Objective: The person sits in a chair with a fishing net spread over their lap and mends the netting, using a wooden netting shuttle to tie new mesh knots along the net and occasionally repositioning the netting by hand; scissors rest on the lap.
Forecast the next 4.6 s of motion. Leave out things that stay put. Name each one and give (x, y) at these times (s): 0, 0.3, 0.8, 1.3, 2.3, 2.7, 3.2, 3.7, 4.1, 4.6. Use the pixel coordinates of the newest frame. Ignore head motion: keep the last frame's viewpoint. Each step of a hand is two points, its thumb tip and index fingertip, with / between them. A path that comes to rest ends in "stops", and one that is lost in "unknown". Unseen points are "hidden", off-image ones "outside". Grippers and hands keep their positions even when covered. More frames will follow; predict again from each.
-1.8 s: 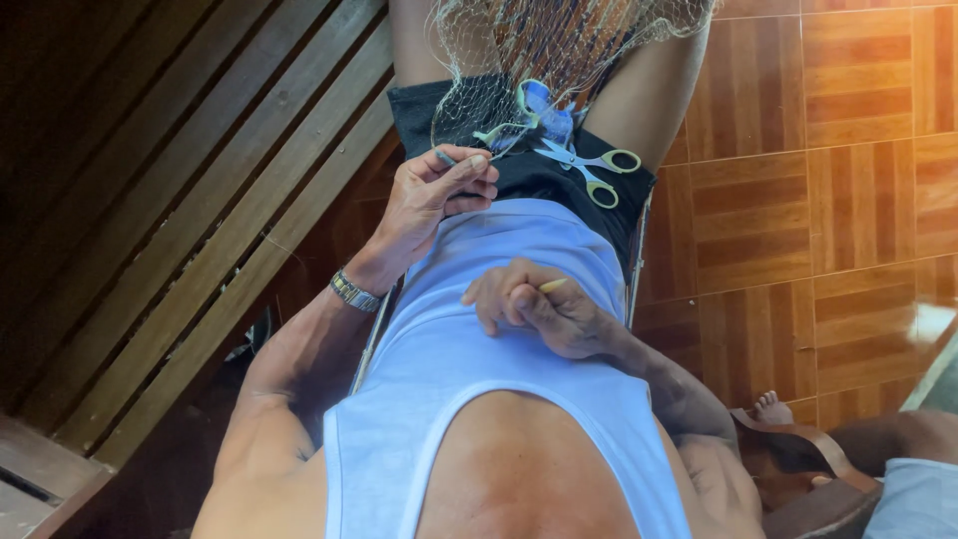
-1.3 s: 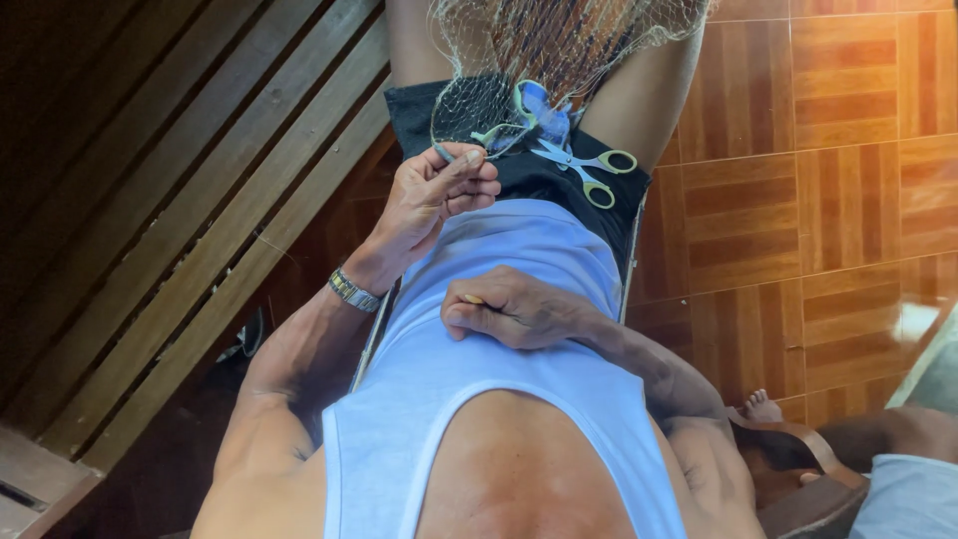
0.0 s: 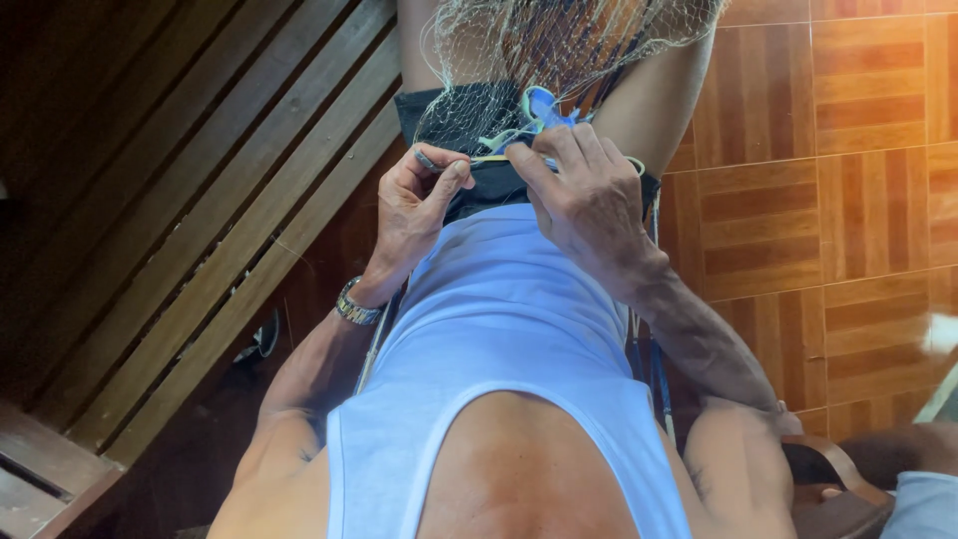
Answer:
wooden netting shuttle: (506, 157) (501, 158) (498, 158) (501, 166) (476, 218) (491, 224) (596, 213) (511, 304) (493, 322) (498, 300)
left hand: (467, 163)/(469, 157) (465, 163)/(467, 157) (468, 165)/(470, 159) (476, 174)/(476, 170) (491, 200)/(492, 203) (477, 169)/(481, 165) (480, 165)/(482, 159) stops
right hand: (529, 158)/(516, 152) (531, 156)/(515, 154) (524, 157)/(509, 156) (517, 158)/(509, 160) (482, 208)/(465, 217) (479, 260)/(477, 255) (566, 204)/(561, 188) (480, 289)/(466, 293) (455, 308)/(445, 312) (445, 315)/(449, 305)

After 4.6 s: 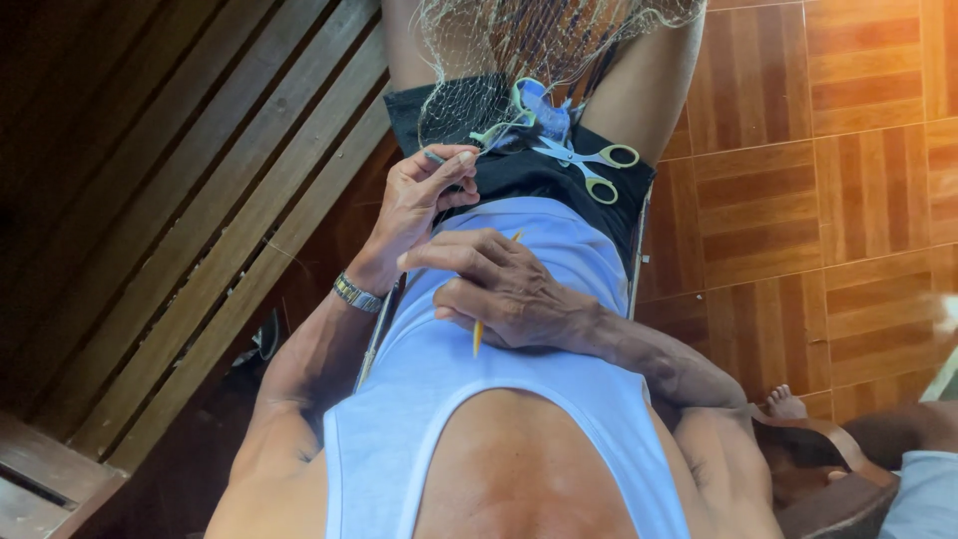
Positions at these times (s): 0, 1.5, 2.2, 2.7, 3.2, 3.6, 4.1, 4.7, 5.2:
fishing net: (539, 51) (539, 45) outside (551, 18) (550, 36) (550, 28) (535, 25) (514, 35) (506, 31)
wooden netting shuttle: (491, 296) (482, 262) (592, 217) (616, 212) (625, 221) (625, 219) (665, 232) (565, 220) (536, 224)
left hand: (470, 161)/(473, 151) (463, 144)/(469, 143) (443, 137)/(459, 124) (440, 131)/(460, 118) (438, 138)/(458, 125) (426, 137)/(450, 125) (434, 131)/(459, 119) (408, 121)/(423, 92) (398, 120)/(410, 92)
right hand: (437, 313)/(442, 303) (442, 261)/(458, 291) (589, 183)/(569, 227) (629, 159)/(601, 202) (643, 175)/(599, 205) (634, 179)/(587, 215) (694, 197)/(644, 191) (557, 222)/(549, 217) (580, 195)/(571, 187)

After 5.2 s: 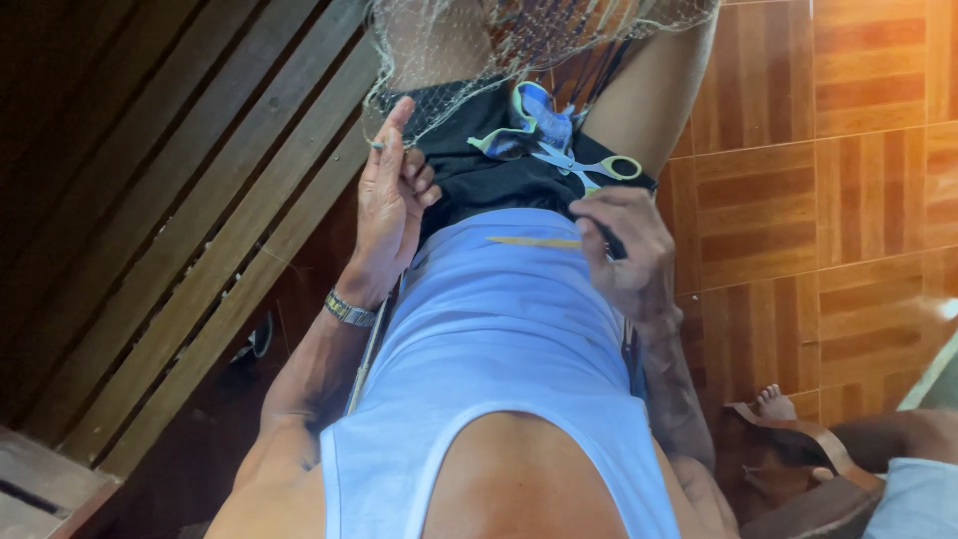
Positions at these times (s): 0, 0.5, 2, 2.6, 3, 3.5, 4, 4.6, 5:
fishing net: (509, 42) (540, 17) (537, 36) (547, 21) (550, 25) (547, 26) stops
scissors with pale green handles: (584, 169) (584, 169) (591, 186) (600, 185) (541, 196) (518, 190) (507, 190) (539, 194) (572, 184)
left hand: (395, 134)/(407, 102) (404, 140)/(415, 109) (407, 150)/(429, 127) (411, 151)/(437, 130) (412, 155)/(438, 130) (415, 156)/(443, 131) (419, 158)/(448, 131) (408, 151)/(432, 124) (391, 145)/(415, 119)
right hand: (583, 219)/(574, 209) (475, 171)/(464, 119) (615, 205)/(612, 172) (620, 208)/(629, 165) (567, 207)/(561, 172) (549, 193)/(539, 164) (542, 192)/(529, 165) (565, 196)/(558, 171) (599, 200)/(600, 176)

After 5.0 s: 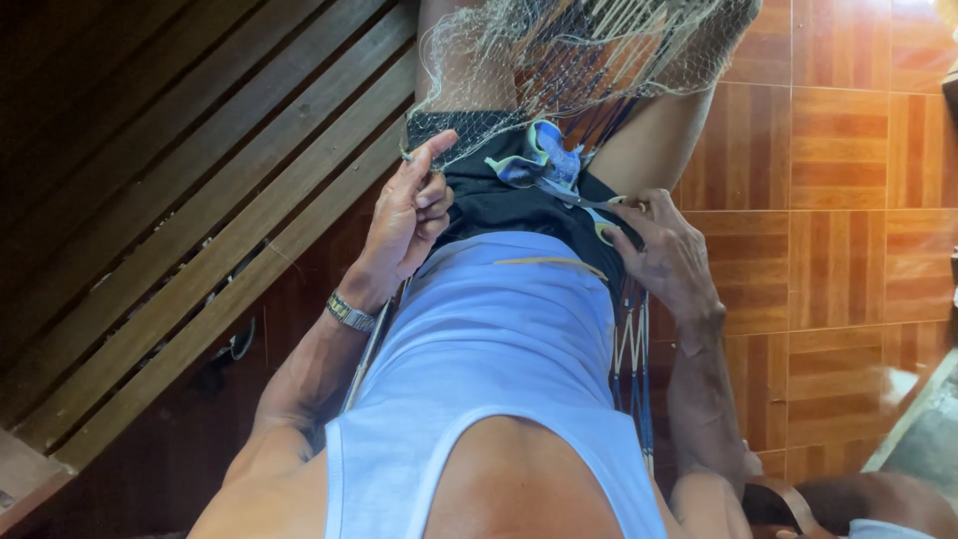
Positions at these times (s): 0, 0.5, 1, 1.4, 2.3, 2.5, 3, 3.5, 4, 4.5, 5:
fishing net: (576, 63) (581, 53) (595, 45) (621, 40) (604, 77) (600, 73) (588, 65) (582, 67) (569, 68) (544, 43) (608, 51)
wooden netting shuttle: (552, 260) (547, 265) (635, 213) (599, 155) (646, 219) (655, 220) (663, 220) (656, 220) (661, 222) (648, 227) (647, 219)
left hand: (425, 153)/(448, 134) (410, 147)/(442, 140) (413, 150)/(445, 149) (424, 164)/(461, 186) (418, 130)/(464, 131) (408, 130)/(431, 129) (362, 131)/(362, 144) (361, 136)/(355, 148) (358, 130)/(350, 139) (300, 90)/(290, 107) (417, 87)/(405, 81)
right hand: (608, 229)/(609, 207) (539, 265)/(530, 257) (605, 204)/(602, 199) (581, 146)/(554, 123) (636, 190)/(615, 171) (650, 187)/(629, 165) (660, 186)/(642, 163) (654, 188)/(637, 162) (660, 192)/(644, 166) (641, 196)/(632, 160) (644, 189)/(632, 156)

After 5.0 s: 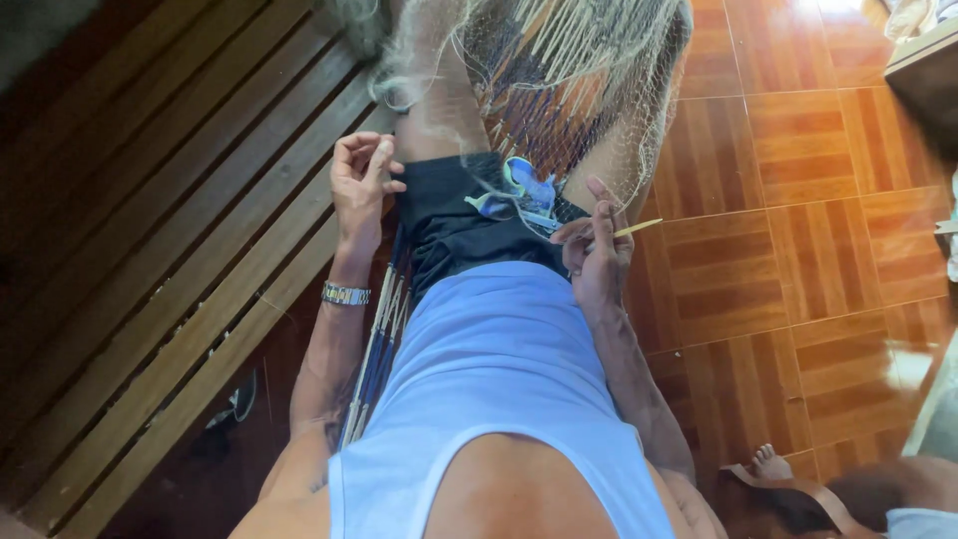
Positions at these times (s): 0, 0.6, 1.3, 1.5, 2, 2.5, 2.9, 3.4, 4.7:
fishing net: (554, 90) (548, 109) (534, 98) (530, 95) (524, 116) (527, 122) (526, 126) (517, 129) (472, 113)
wooden netting shuttle: (615, 234) (640, 247) (690, 172) (654, 171) (589, 192) (607, 216) (602, 218) (600, 255) (605, 267)
scissors with pale green handles: (552, 226) (552, 226) (552, 226) (552, 226) (552, 226) (552, 226) (552, 226) (568, 231) (583, 248)
left hand: (387, 142)/(376, 138) (501, 174)/(498, 146) (446, 155)/(481, 161) (466, 182)/(472, 179) (442, 195)/(449, 194) (442, 200)/(450, 205) (437, 201)/(438, 210) (432, 202)/(436, 213) (456, 234)/(418, 236)
right hand: (607, 207)/(592, 179) (634, 222)/(618, 190) (680, 142)/(669, 120) (633, 154)/(605, 155) (558, 184)/(532, 173) (566, 200)/(552, 199) (559, 204)/(544, 204) (582, 249)/(579, 230) (604, 266)/(598, 235)

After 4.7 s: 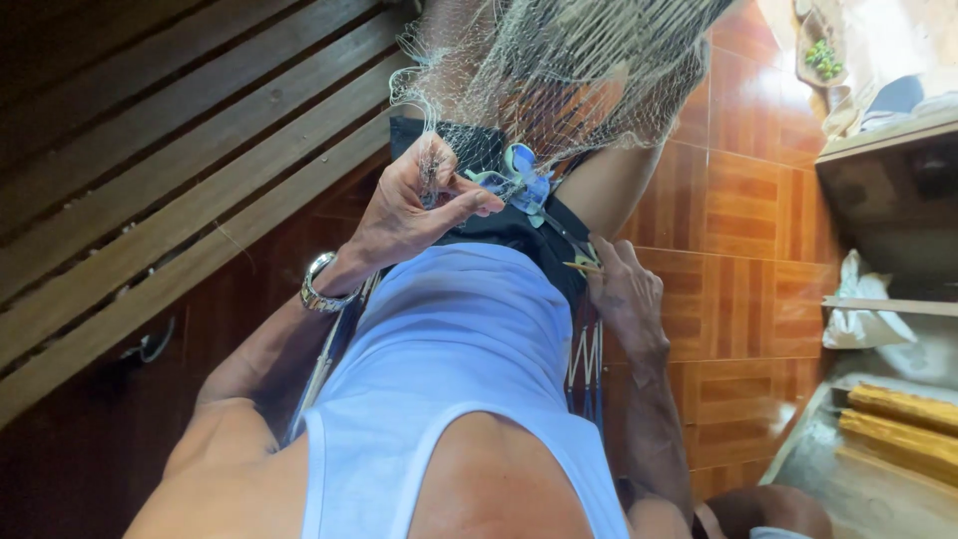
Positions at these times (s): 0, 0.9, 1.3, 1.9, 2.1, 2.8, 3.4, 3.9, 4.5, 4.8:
fishing net: (546, 78) (572, 67) (557, 69) (550, 76) stops
wooden netting shuttle: (590, 269) (643, 284) (629, 275) (621, 275) (621, 275) (627, 282) (629, 290) (602, 300) (587, 292) (587, 291)
scissors with pale green handles: (578, 247) (606, 250) (569, 226) (542, 223) (541, 223) (551, 226) (549, 234) (520, 282) (505, 275) (509, 274)
left hand: (493, 198)/(454, 191) (495, 205)/(466, 202) (494, 206)/(461, 206) (490, 207)/(455, 206) (488, 209)/(455, 207) (490, 209)/(458, 207) (486, 207)/(454, 204) (472, 193)/(467, 209) stops
right hand: (590, 269)/(590, 239) (602, 253)/(614, 214) (593, 242)/(600, 205) (588, 240)/(589, 204) (590, 240)/(590, 206) (593, 245)/(596, 213) (590, 253)/(598, 222) (555, 315)/(541, 273) (541, 304)/(528, 269) (543, 304)/(531, 270)

